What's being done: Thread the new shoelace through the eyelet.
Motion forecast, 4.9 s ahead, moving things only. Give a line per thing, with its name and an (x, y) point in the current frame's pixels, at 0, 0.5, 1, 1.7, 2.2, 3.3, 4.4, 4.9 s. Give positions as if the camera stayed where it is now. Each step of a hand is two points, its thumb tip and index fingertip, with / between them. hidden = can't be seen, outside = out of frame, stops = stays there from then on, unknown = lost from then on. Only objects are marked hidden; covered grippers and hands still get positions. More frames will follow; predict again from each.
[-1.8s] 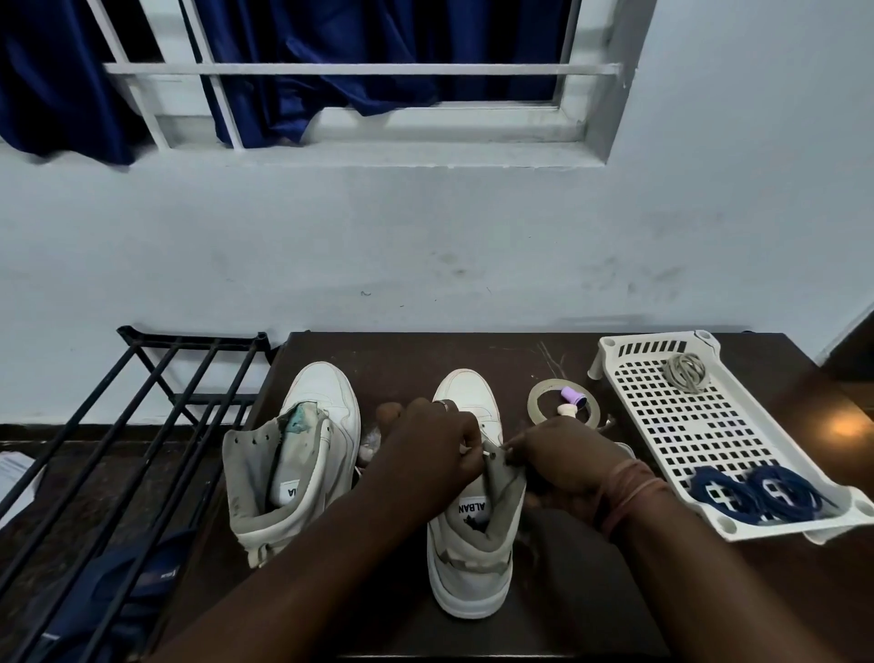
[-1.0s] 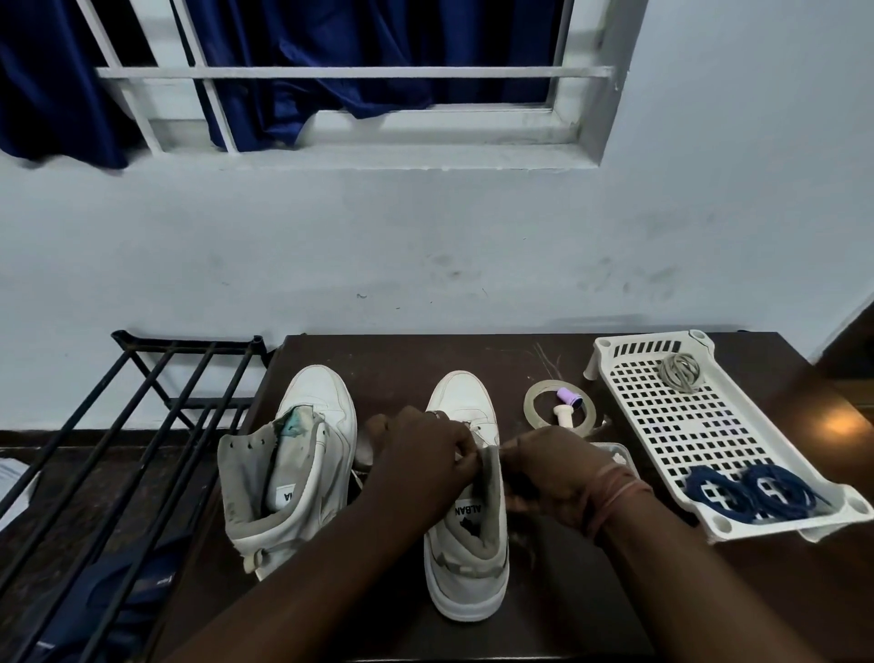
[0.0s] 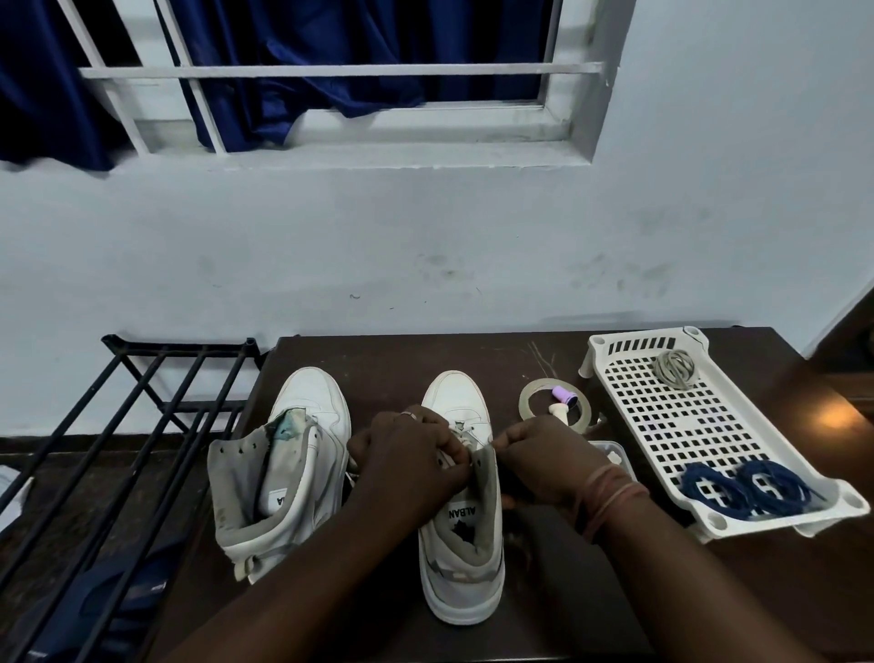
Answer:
flat beige shoelace: (467, 436) (469, 437) (519, 427) (526, 476) (466, 438) (466, 438) (518, 442) (491, 431)
left hand: (472, 462)/(467, 466) (471, 447)/(471, 456) (465, 455)/(432, 409) (454, 453)/(434, 416) (450, 452)/(437, 422) (434, 443)/(427, 462) (438, 416)/(444, 421) (484, 428)/(472, 411)
right hand: (496, 460)/(489, 472) (495, 455)/(493, 476) (610, 346)/(586, 351) (510, 412)/(529, 444) (505, 441)/(524, 439) (507, 471)/(513, 490) (527, 414)/(519, 421) (490, 408)/(470, 401)

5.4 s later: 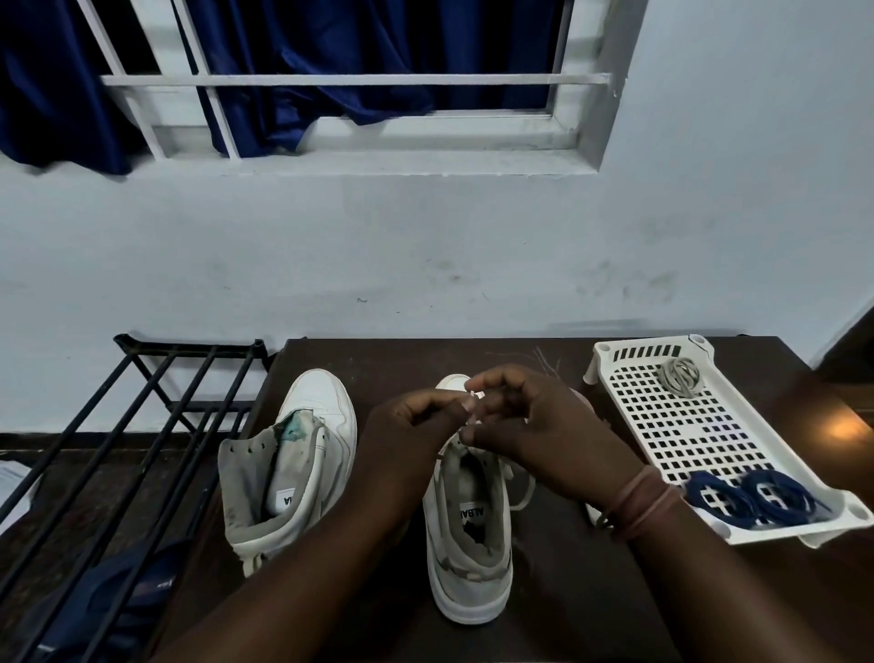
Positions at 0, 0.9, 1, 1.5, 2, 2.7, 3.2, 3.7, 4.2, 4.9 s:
flat beige shoelace: (475, 417) (455, 437) (454, 436) (455, 428) (458, 426) (416, 468) (410, 467) (404, 462) (432, 448) (431, 386)
left hand: (469, 401)/(477, 407) (426, 451)/(441, 466) (423, 448)/(442, 461) (434, 444)/(455, 451) (430, 443)/(454, 453) (414, 418)/(417, 450) (417, 385)/(409, 423) (392, 364)/(398, 403) (439, 450)/(438, 450) (409, 343)/(432, 321)
right hand: (468, 436)/(468, 393) (472, 443)/(458, 440) (464, 447)/(454, 448) (465, 450)/(459, 455) (467, 454)/(460, 466) (472, 467)/(498, 447) (480, 460)/(501, 441) (480, 454)/(501, 439) (469, 460)/(498, 447) (446, 399)/(429, 434)

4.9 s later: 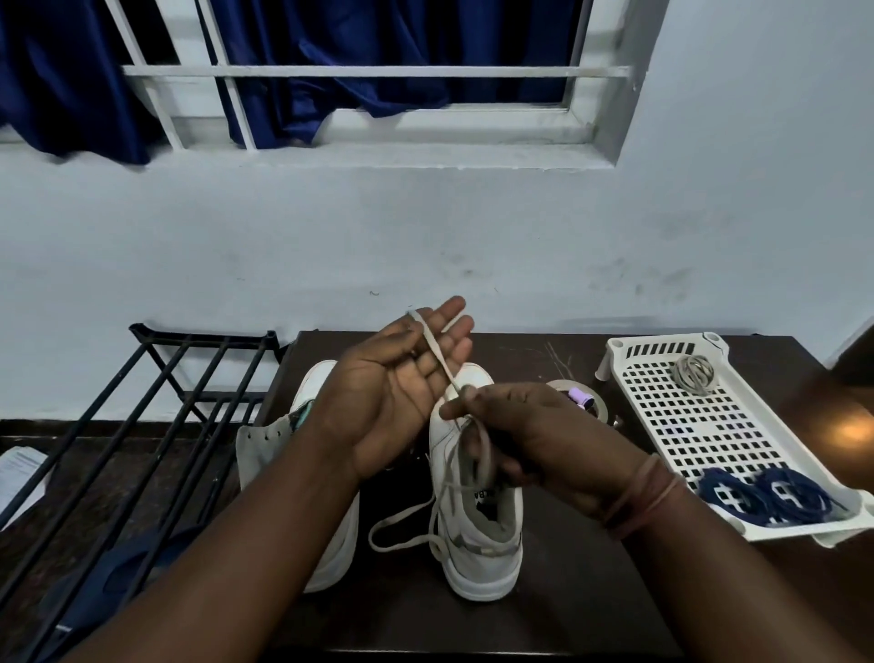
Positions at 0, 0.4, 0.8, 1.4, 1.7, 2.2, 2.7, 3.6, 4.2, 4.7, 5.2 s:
flat beige shoelace: (448, 376) (454, 383) (483, 408) (490, 438) (490, 436) (483, 422) (474, 428) (489, 430) (483, 428) (479, 425) (474, 425)
left hand: (428, 333)/(449, 312) (382, 351)/(394, 343) (476, 396)/(476, 393) (493, 435)/(488, 439) (496, 440)/(485, 444) (494, 439)/(493, 438) (493, 442)/(467, 425) (471, 409)/(472, 429) (466, 409)/(475, 420) (461, 427)/(452, 461) (424, 409)/(420, 446)
right hand: (464, 388)/(446, 424) (539, 406)/(531, 413) (512, 397)/(507, 396) (517, 447)/(509, 464) (515, 445)/(501, 456) (517, 459)/(502, 472) (517, 443)/(516, 448) (513, 441)/(533, 475) (517, 451)/(512, 458) (513, 452)/(518, 465) (539, 433)/(538, 457)

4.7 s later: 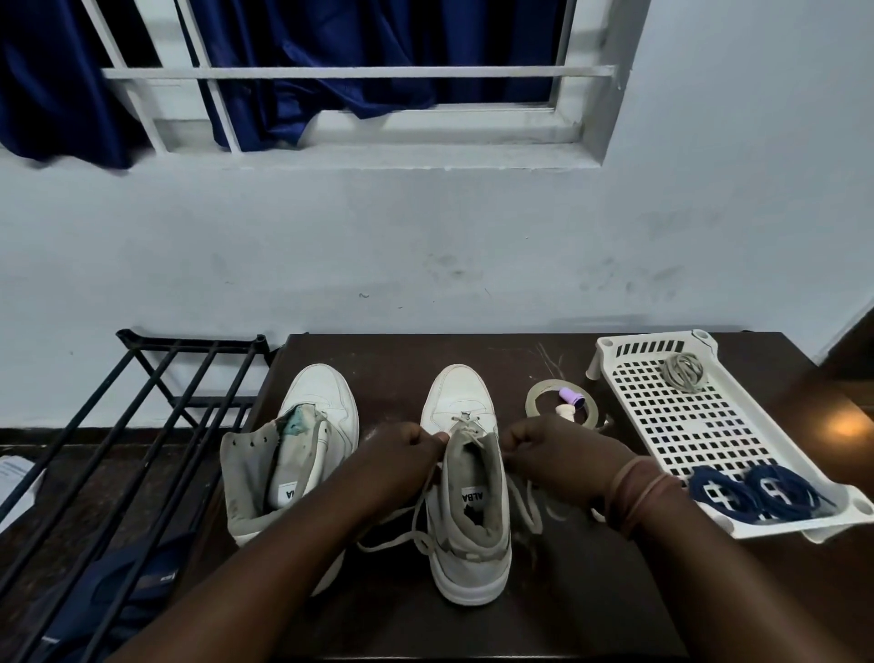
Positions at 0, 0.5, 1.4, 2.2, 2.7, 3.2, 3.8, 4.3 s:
flat beige shoelace: (467, 428) (462, 427) (509, 453) (453, 419) (454, 415) (452, 416) (457, 416) (418, 470)
left hand: (449, 430)/(441, 464) (412, 412)/(408, 449) (470, 428)/(452, 431) (440, 427)/(450, 435) (435, 423)/(450, 425) (436, 433)/(449, 435) (414, 397)/(423, 403) (446, 419)/(435, 456)
right hand: (502, 454)/(506, 467) (527, 435)/(526, 459) (522, 427)/(516, 416) (472, 422)/(460, 421) (467, 431)/(464, 440) (461, 428)/(455, 431) (473, 441)/(489, 417) (480, 432)/(508, 429)

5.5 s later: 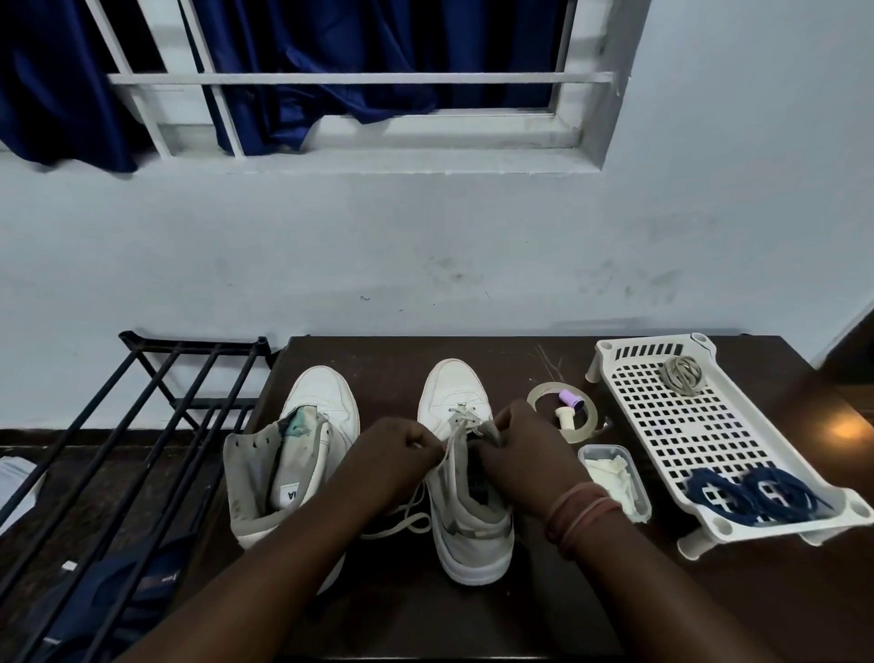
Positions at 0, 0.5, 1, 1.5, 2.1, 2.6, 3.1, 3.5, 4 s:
flat beige shoelace: (448, 437) (426, 402) (449, 400) (462, 404) (470, 402) (475, 426) (478, 428) (470, 433) (468, 413)
left hand: (443, 447)/(445, 458) (429, 333)/(460, 340) (382, 369)/(388, 353) (435, 383)/(437, 392) (480, 403)/(491, 394) (486, 424)/(480, 423) (490, 423)/(478, 432) (488, 428)/(486, 441) (478, 428)/(475, 426)
right hand: (476, 438)/(496, 431) (447, 369)/(446, 391) (512, 406)/(540, 433) (515, 408)/(482, 394) (498, 404)/(495, 393) (504, 433)/(500, 447) (496, 430)/(492, 446) (506, 437)/(496, 446) (508, 439)/(500, 446)

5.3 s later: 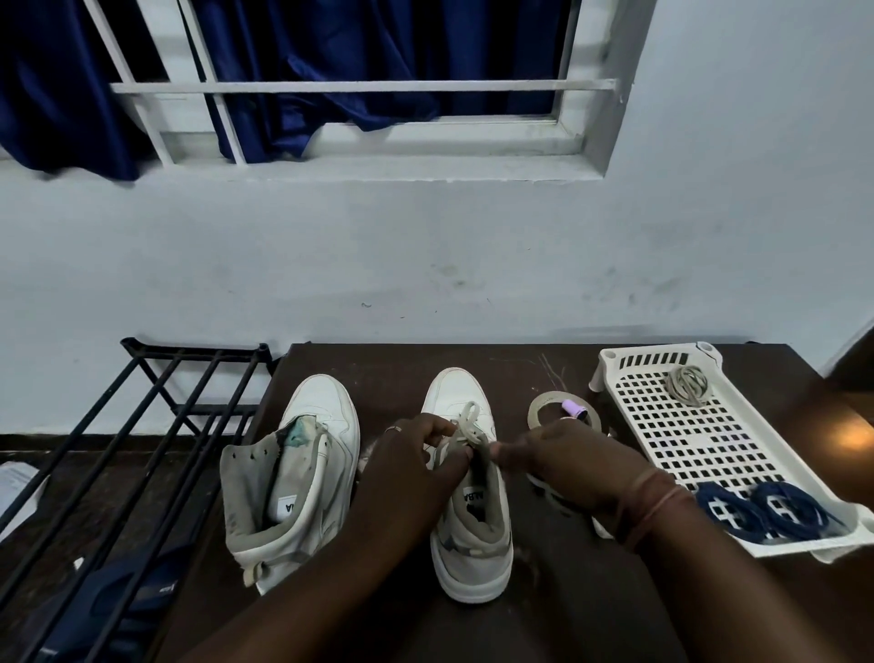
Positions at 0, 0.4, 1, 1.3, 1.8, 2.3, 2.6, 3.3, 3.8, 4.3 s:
white high-top sneaker: (468, 489) (469, 491) (450, 512) stops
flat beige shoelace: (470, 431) (502, 436) (469, 436) (466, 434) (463, 429) (435, 415) (447, 371) (466, 192) (460, 191) (455, 366)
left hand: (466, 449)/(458, 433) (464, 445)/(460, 435) (448, 429)/(454, 439) (423, 429)/(432, 440) (424, 424)/(431, 442) (429, 386)/(461, 381) (418, 318)/(473, 312) outside outside (452, 279)/(456, 262)
right hand: (494, 441)/(522, 481) (552, 404)/(562, 410) (516, 419)/(540, 451) (535, 426)/(559, 454) (515, 427)/(559, 454) (491, 349)/(499, 411) (498, 327)/(490, 348) outside outside (489, 261)/(480, 279)

